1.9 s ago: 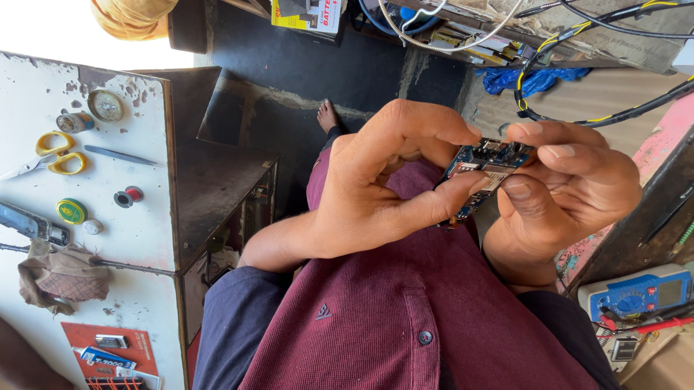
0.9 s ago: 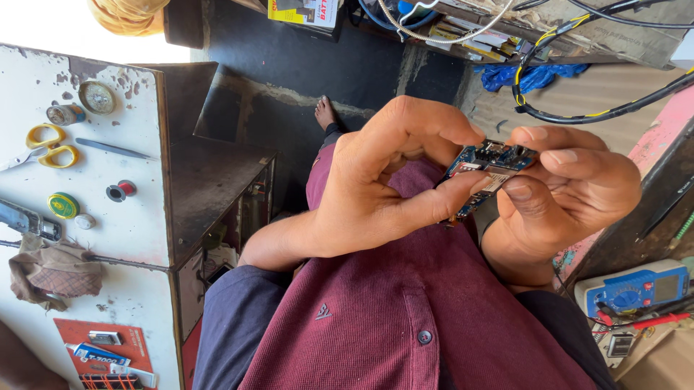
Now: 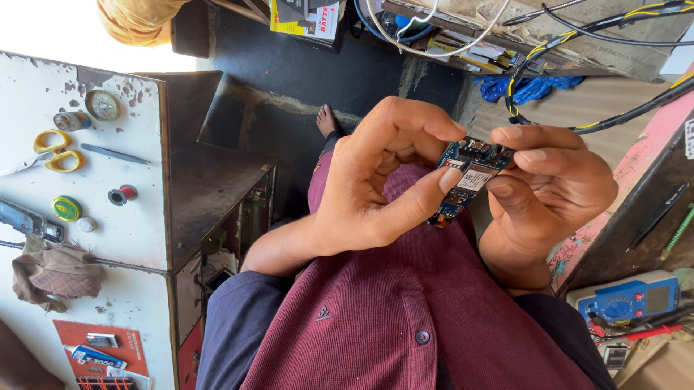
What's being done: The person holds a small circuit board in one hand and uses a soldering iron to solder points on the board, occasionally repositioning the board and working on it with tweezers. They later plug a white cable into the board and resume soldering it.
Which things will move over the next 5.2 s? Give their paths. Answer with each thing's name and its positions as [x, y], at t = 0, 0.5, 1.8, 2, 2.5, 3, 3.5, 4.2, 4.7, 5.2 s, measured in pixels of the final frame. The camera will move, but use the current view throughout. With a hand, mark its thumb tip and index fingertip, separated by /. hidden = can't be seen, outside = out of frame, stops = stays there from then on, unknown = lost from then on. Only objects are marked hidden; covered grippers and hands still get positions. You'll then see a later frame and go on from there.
small circuit board: [468, 179] [467, 176] [333, 152] [345, 139] [379, 147] [398, 181] [402, 177] [391, 185] [390, 182] [396, 185]
white charging cable: [418, 19] [418, 19] [484, 2] [481, 50] [469, 63] [515, 137] [513, 112] [475, 124] [495, 112] [497, 106]
left hand: [447, 176]/[443, 135] [456, 176]/[442, 137] [324, 129]/[335, 126] [343, 115]/[352, 115] [385, 129]/[395, 123] [396, 182]/[401, 161] [397, 177]/[403, 158] [399, 175]/[404, 156] [395, 174]/[400, 155] [397, 180]/[406, 156]
right hand: [499, 183]/[531, 152] [494, 182]/[526, 154] [409, 63]/[411, 68] [430, 125]/[432, 128] [488, 146]/[482, 138] [460, 151]/[455, 143] [453, 144]/[450, 139] [442, 141]/[437, 139] [443, 139]/[439, 136] [453, 142]/[445, 137]

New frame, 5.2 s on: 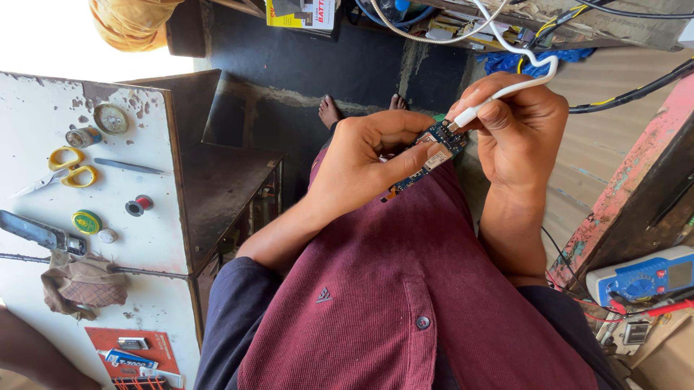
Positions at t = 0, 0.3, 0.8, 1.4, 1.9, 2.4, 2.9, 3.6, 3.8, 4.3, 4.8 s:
white charging cable: [548, 61] [544, 68] outside outside outside outside [684, 171] [676, 176] stops
left hand: [431, 152]/[438, 128] [428, 159]/[439, 135] [467, 343]/[494, 326] [456, 356]/[487, 347] [458, 363]/[488, 347] [464, 363]/[493, 345] [463, 366]/[495, 352] [465, 365]/[499, 355] [469, 367]/[499, 358] [471, 367]/[502, 358] [463, 357]/[499, 354]
right hand: [487, 110]/[476, 105] [492, 112]/[478, 105] [663, 335]/[608, 339] [656, 369]/[620, 381] [663, 371]/[618, 384] [678, 255]/[651, 263] outside/[693, 284] outside/[685, 288] outside/[686, 287] outside/[686, 292] outside/[685, 287]

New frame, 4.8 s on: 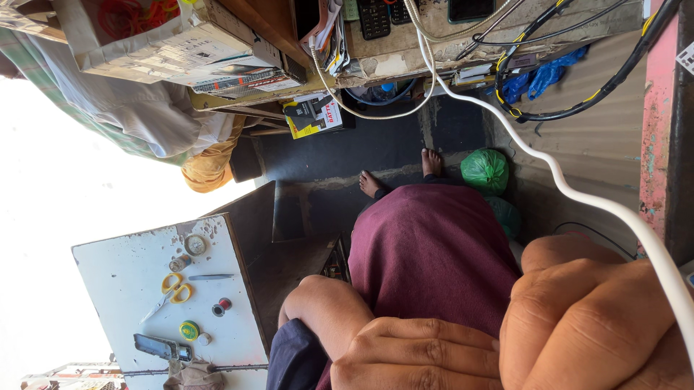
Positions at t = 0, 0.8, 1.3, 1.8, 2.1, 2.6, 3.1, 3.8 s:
small circuit board: hidden hidden hidden hidden hidden [436, 175] [438, 190] [443, 195]
white charging cable: [561, 182] [578, 159] [575, 160] [605, 127] [626, 116] [500, 70] [478, 82] [457, 108]
left hand: outside/[478, 385] [433, 379]/[474, 370] [434, 375]/[474, 367] [441, 362]/[480, 356] [448, 362]/[483, 351] [433, 175]/[437, 144] [439, 187]/[447, 165] [440, 196]/[448, 176]
right hand: [640, 286]/[625, 280] [644, 267]/[616, 275] [644, 273]/[624, 279] [646, 267]/[631, 266] [644, 237]/[640, 241] [497, 151]/[507, 138] [473, 176]/[470, 162] [475, 181]/[479, 170]

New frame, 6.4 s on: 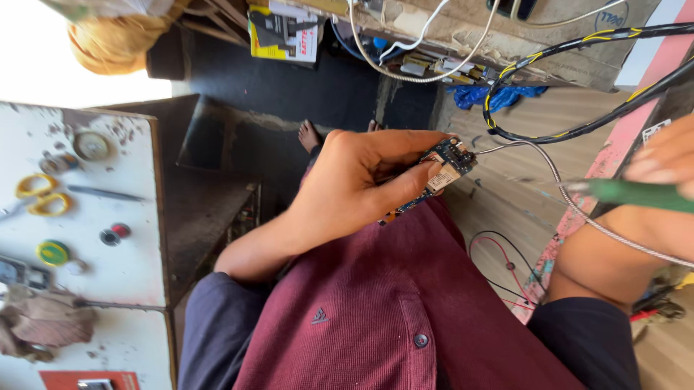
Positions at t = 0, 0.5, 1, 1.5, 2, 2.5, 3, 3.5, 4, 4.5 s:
small circuit board: [436, 177] [439, 196] stops
green-handled soldering iron: [634, 194] [588, 185] [584, 187] stops
left hand: [426, 170]/[441, 140] [429, 195]/[447, 163] [435, 202]/[454, 166] [433, 204]/[456, 167] [436, 203]/[457, 169] [444, 209]/[458, 170] stops
right hand: outside/[668, 180] [684, 202]/[623, 171] [676, 205]/[618, 175] [672, 200]/[618, 174] [675, 189]/[616, 167] [685, 194]/[620, 169] [685, 192]/[619, 169] [680, 196]/[619, 171] [667, 199]/[614, 174] [665, 199]/[613, 174]

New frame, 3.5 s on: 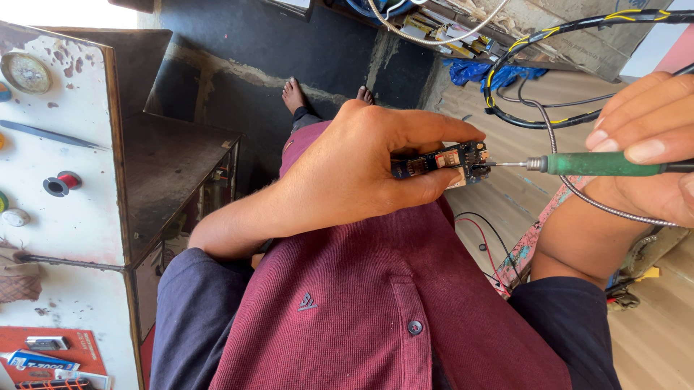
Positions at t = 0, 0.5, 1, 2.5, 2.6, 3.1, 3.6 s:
green-handled soldering iron: [596, 164] [594, 163] [595, 163] [592, 164] [592, 163] [595, 165] [693, 88]
left hand: [452, 178]/[473, 133] [449, 178]/[473, 130] [449, 180]/[473, 130] [452, 180]/[477, 130] [450, 177]/[478, 129] [445, 175]/[479, 128] [449, 171]/[477, 118]
right hand: outside/[635, 151] [686, 182]/[632, 152] [684, 183]/[630, 153] [689, 183]/[630, 153] [686, 182]/[628, 153] outside/[639, 153] [669, 157]/[658, 140]

